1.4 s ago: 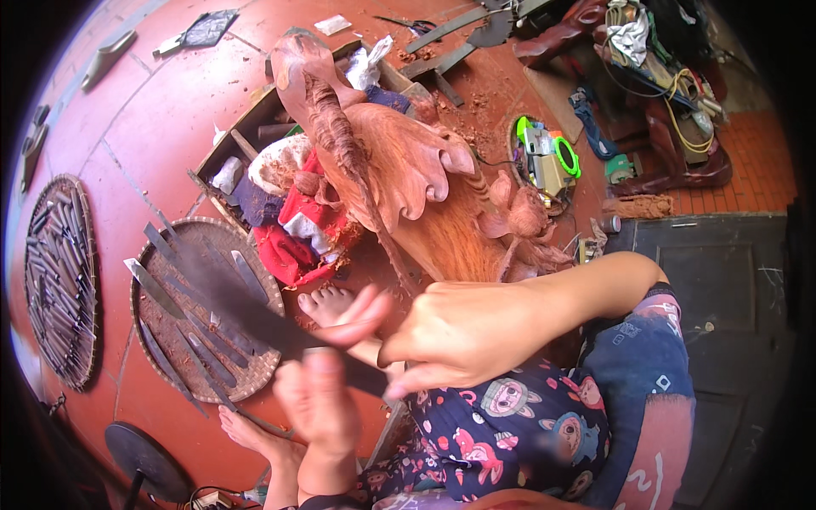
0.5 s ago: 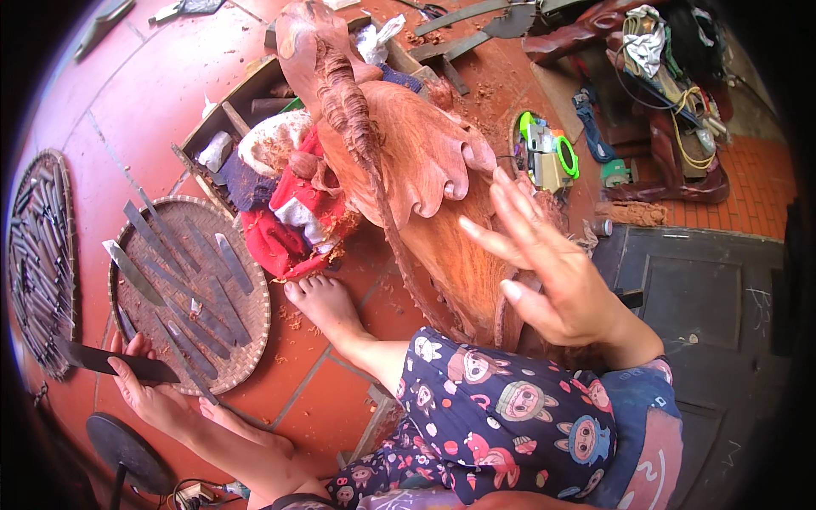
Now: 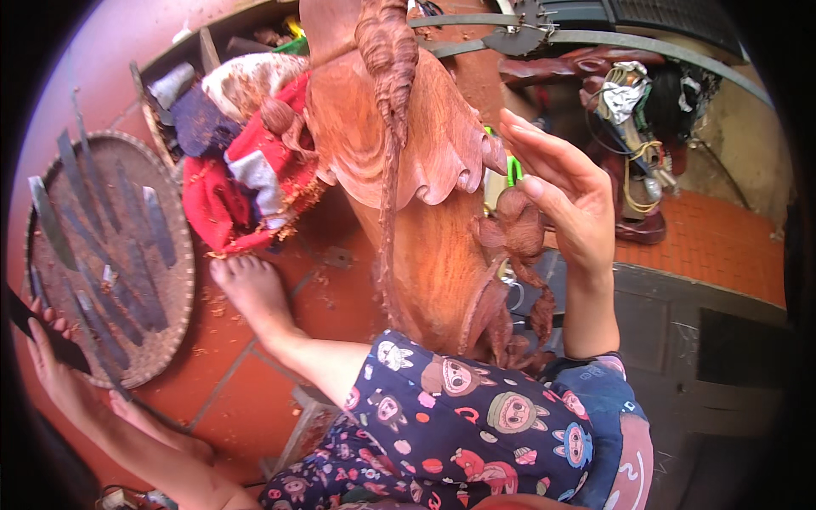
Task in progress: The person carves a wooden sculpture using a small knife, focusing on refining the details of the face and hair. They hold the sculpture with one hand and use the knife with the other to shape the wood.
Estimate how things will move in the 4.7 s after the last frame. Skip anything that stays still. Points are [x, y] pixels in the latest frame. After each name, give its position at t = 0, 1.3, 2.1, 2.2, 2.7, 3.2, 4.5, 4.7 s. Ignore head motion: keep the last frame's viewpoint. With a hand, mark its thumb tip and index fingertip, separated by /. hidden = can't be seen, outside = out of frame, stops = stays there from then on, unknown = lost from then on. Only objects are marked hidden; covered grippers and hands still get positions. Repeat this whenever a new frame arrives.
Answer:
round-ended steel carving blade: hidden hidden [577, 245] [611, 166] [552, 89] [546, 67] [597, 174] [591, 178]
left hand: [34, 321]/[38, 300] [110, 328]/[93, 326] [529, 345]/[541, 286] [557, 417]/[583, 305] [585, 310]/[595, 164] [586, 279]/[574, 133] [457, 331]/[471, 302] [397, 322]/[400, 302]
right hand: [520, 183]/[513, 125] [509, 132]/[490, 98] [484, 291]/[468, 272] [546, 187]/[531, 171] [479, 133]/[480, 113] [479, 112]/[480, 95] [563, 159]/[540, 134] [567, 166]/[533, 151]

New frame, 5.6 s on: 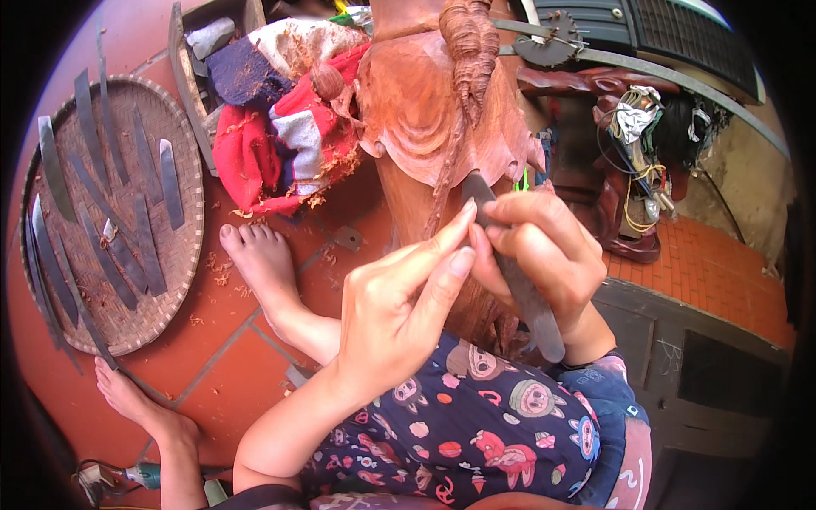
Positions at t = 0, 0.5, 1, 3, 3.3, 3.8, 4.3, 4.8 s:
round-ended steel carving blade: [513, 268] [520, 269] [517, 267] [533, 270] [530, 255] [535, 250] [514, 270] [519, 279]
left hand: [465, 260]/[462, 215] [470, 261]/[468, 213] [476, 263]/[464, 202] [477, 285]/[462, 205] [472, 289]/[466, 205] [479, 289]/[473, 203] [474, 292]/[466, 210] [474, 293]/[466, 208]
right hand: [472, 236]/[505, 242] [476, 227]/[504, 237] [473, 229]/[503, 238] [480, 231]/[513, 244] [476, 218]/[511, 229] [488, 217]/[519, 232] [462, 245]/[492, 244] [469, 253]/[497, 251]

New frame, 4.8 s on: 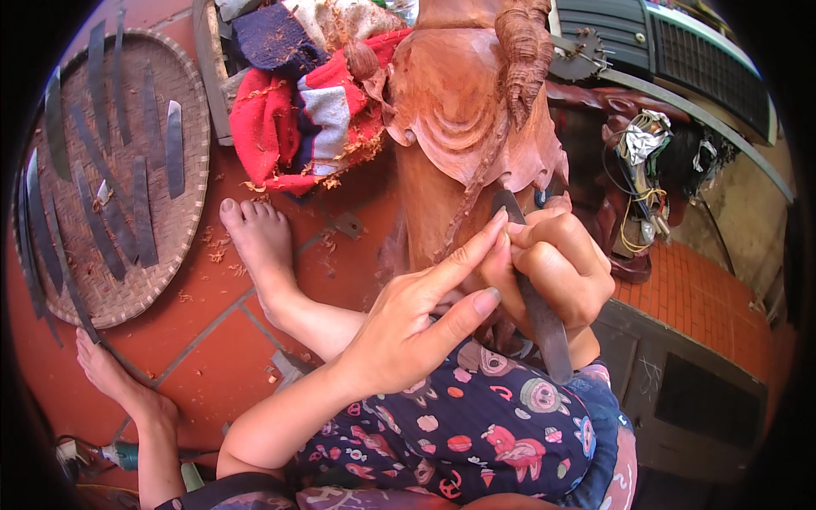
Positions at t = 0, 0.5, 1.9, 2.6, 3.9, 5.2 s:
round-ended steel carving blade: [533, 287] [516, 287] [566, 177] [572, 172] [589, 165] [581, 165]
left hand: [488, 296]/[486, 210] [478, 288]/[477, 207] [491, 308]/[480, 184] [498, 309]/[478, 186] [504, 278]/[491, 158] [511, 284]/[494, 158]
right hand: [486, 256]/[515, 257] [472, 294]/[491, 260] [502, 169]/[508, 164] [515, 168]/[510, 166] [526, 149]/[526, 144] [527, 154]/[528, 141]

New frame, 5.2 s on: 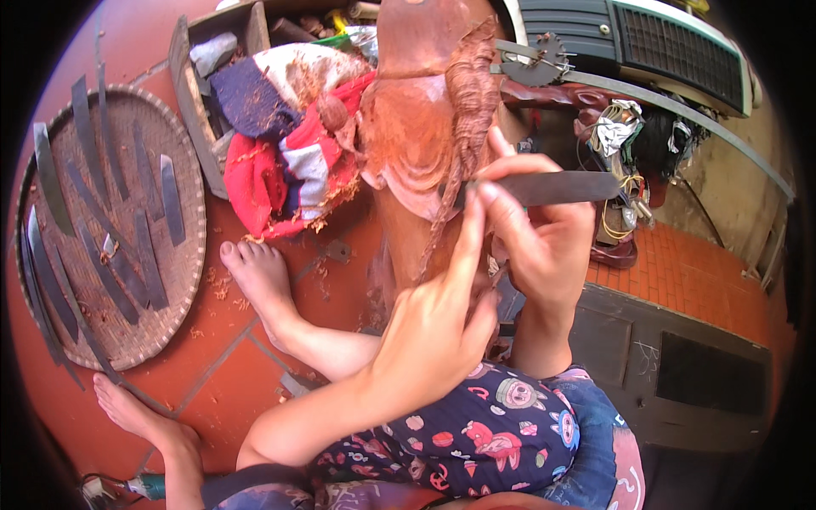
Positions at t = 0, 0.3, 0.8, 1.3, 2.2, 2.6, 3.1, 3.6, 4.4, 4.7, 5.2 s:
round-ended steel carving blade: [535, 189] [534, 189] [550, 162] [548, 154] [546, 158] [534, 169] [537, 175] [541, 160] [533, 171] [533, 156] [541, 162]
left hand: [484, 296]/[458, 190] [481, 301]/[455, 194] [489, 276]/[471, 171] [498, 282]/[480, 179] [498, 277]/[485, 176] [497, 291]/[470, 186] [493, 300]/[472, 193] [499, 284]/[490, 181] [497, 286]/[480, 182] [494, 283]/[475, 176] [506, 284]/[472, 182]
right hand: [485, 185]/[486, 173] [486, 187]/[484, 178] [499, 163]/[494, 157] [503, 160]/[499, 156] [507, 161]/[503, 151] [494, 172]/[491, 161] [497, 170]/[494, 162] [509, 164]/[501, 155] [506, 159]/[498, 148] [496, 163]/[490, 153] [501, 166]/[497, 156]

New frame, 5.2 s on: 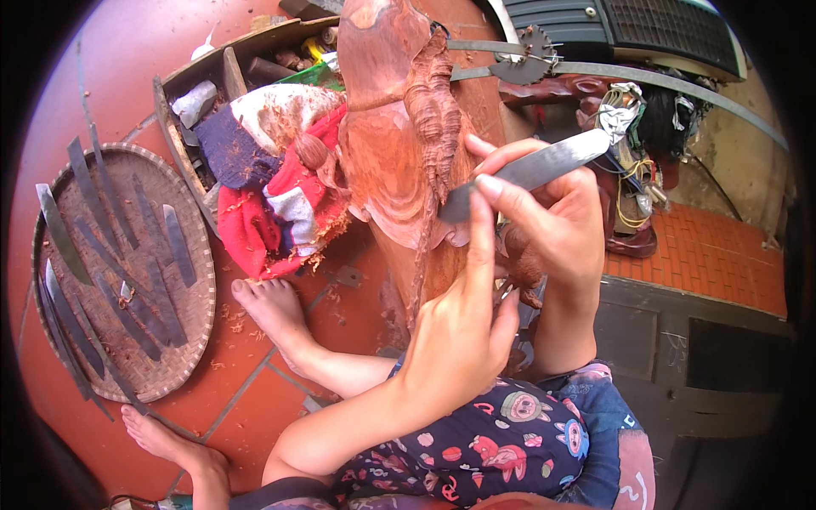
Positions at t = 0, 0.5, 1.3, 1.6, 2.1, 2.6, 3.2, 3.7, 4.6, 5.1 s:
round-ended steel carving blade: [524, 173] [523, 155] [529, 158] [526, 164] [527, 166] [525, 163] [576, 196] [468, 267] [539, 209] [518, 221]
left hand: [506, 302]/[458, 203] [505, 286]/[449, 183] [506, 282]/[459, 178] [507, 284]/[464, 180] [502, 279]/[464, 174] [501, 286]/[452, 185] [484, 349]/[478, 269] [477, 345]/[461, 357] [531, 324]/[485, 221] [517, 331]/[475, 234]
right hand: [482, 184]/[477, 174] [475, 169]/[469, 168] [480, 171]/[473, 161] [489, 176]/[482, 163] [491, 175]/[485, 160] [479, 174]/[470, 162] [531, 202]/[543, 177] [505, 301]/[515, 260] [516, 208]/[521, 184] [498, 225]/[498, 201]

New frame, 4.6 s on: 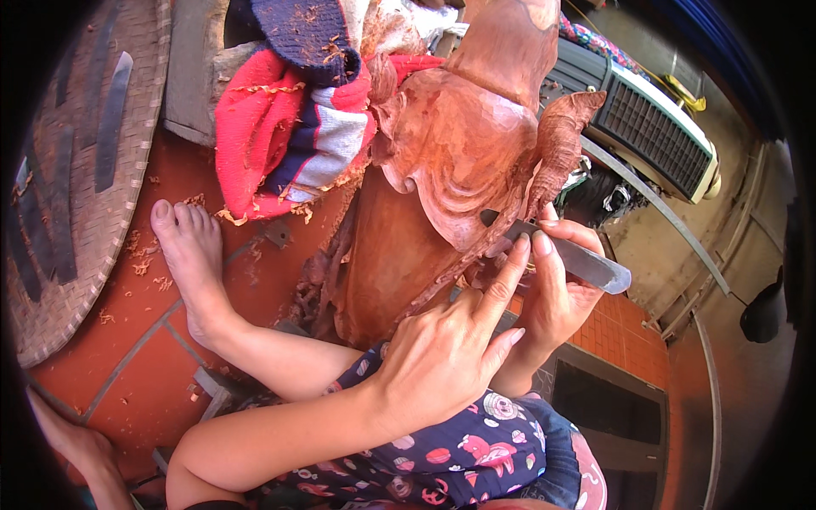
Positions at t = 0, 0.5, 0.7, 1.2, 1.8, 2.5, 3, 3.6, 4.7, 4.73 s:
round-ended steel carving blade: [556, 251] [541, 255] [545, 258] [553, 252] [547, 260] [541, 242] [542, 241] [551, 244] [535, 272] [532, 272]
left hand: [509, 342]/[504, 241] [495, 346]/[493, 249] [497, 347]/[501, 248] [493, 336]/[496, 240] [489, 344]/[496, 247] [485, 335]/[491, 241] [485, 340]/[491, 245] [497, 325]/[506, 227] [477, 345]/[486, 251] [476, 346]/[485, 252]
right hand: [535, 241]/[551, 226] [518, 250]/[531, 231] [523, 247]/[535, 230] [526, 241]/[539, 226] [524, 253]/[533, 235] [522, 241]/[532, 222] [524, 234]/[536, 214] [527, 238]/[538, 223] [514, 253]/[517, 245] [513, 252]/[516, 243]

